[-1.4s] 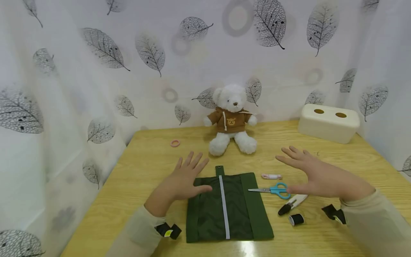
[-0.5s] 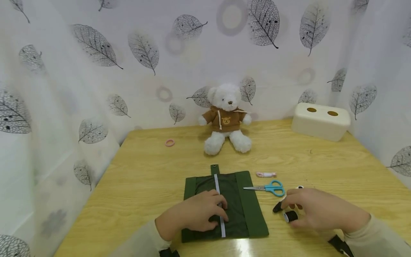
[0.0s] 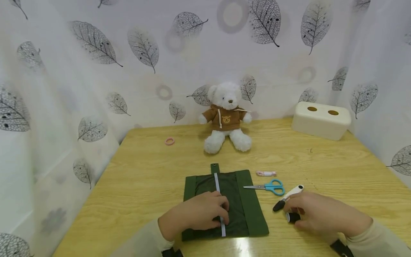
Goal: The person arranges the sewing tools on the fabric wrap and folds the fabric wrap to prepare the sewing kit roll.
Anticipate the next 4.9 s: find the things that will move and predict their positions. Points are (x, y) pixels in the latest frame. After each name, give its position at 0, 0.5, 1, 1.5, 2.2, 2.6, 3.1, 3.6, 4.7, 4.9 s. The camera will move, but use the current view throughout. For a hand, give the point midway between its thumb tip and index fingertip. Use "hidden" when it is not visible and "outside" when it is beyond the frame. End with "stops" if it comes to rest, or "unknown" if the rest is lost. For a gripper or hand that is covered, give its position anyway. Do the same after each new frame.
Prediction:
black thread spool: (293, 218) (276, 218) (252, 219) (237, 219) (229, 222) (229, 222) (229, 222) (229, 223) (226, 224) (225, 223)
right hand: (289, 222) (275, 222) (250, 221) (236, 222) (232, 224) (232, 224) (232, 224) (232, 225) stops

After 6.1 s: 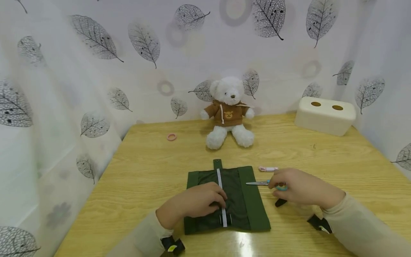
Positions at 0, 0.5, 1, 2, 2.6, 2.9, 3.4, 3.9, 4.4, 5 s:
white thread snips with black cap: (290, 195) (290, 196) (289, 196) (271, 194) (260, 199) (256, 202) (248, 205) (242, 205) (237, 205) (232, 205)
right hand: (271, 195) (292, 195) (292, 198) (276, 198) (266, 201) (261, 204) (254, 206) (247, 207) (242, 209) (236, 209)

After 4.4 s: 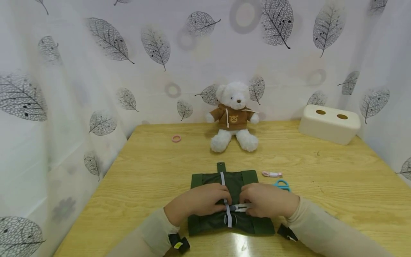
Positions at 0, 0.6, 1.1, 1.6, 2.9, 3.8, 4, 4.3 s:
white thread snips with black cap: (241, 208) (236, 207) (235, 207) (232, 207) stops
left hand: (228, 208) (229, 209) (228, 208) (229, 209) (226, 200) stops
right hand: (246, 211) (240, 211) (250, 208) (242, 208) (276, 187) (279, 191) stops

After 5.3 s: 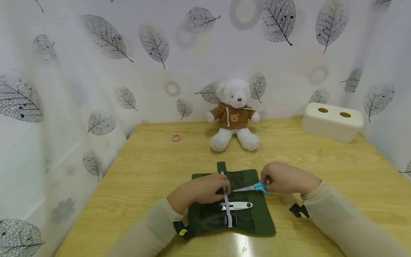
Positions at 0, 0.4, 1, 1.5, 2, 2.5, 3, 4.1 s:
blue-handled scissors: (254, 188) (249, 190) (243, 193) (238, 193) (233, 194) stops
right hand: (264, 189) (259, 190) (253, 193) (247, 194) (243, 196) (242, 197) (243, 191) (272, 174)

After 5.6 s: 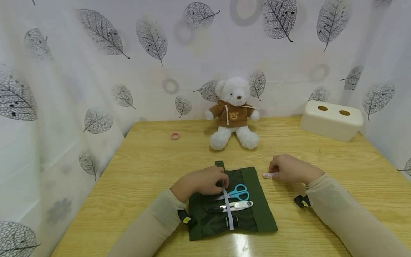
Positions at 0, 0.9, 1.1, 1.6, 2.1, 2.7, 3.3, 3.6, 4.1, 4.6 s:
small pink and white bundle: (272, 175) (252, 176) (247, 179) (238, 183) (234, 185) (231, 186) (233, 185) (232, 186) stops
right hand: (268, 178) (253, 179) (248, 181) (239, 185) (234, 188) (232, 188) (240, 184) (238, 185) (240, 185) (236, 186)

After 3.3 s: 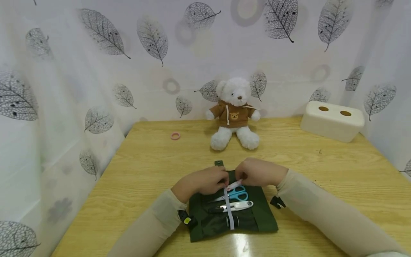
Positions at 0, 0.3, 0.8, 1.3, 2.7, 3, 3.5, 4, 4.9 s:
green fabric wrap: (231, 203) (231, 203) (230, 203) (230, 203) (230, 205) (231, 204) (230, 204) (229, 199) (229, 193)
left hand: (226, 187) (226, 188) (226, 187) (226, 187) (222, 194) (228, 209) (231, 228) (230, 214) (232, 212)
right hand: (240, 184) (239, 185) (240, 186) (236, 186) (234, 192) (243, 201) (250, 232) (251, 217) (240, 195)

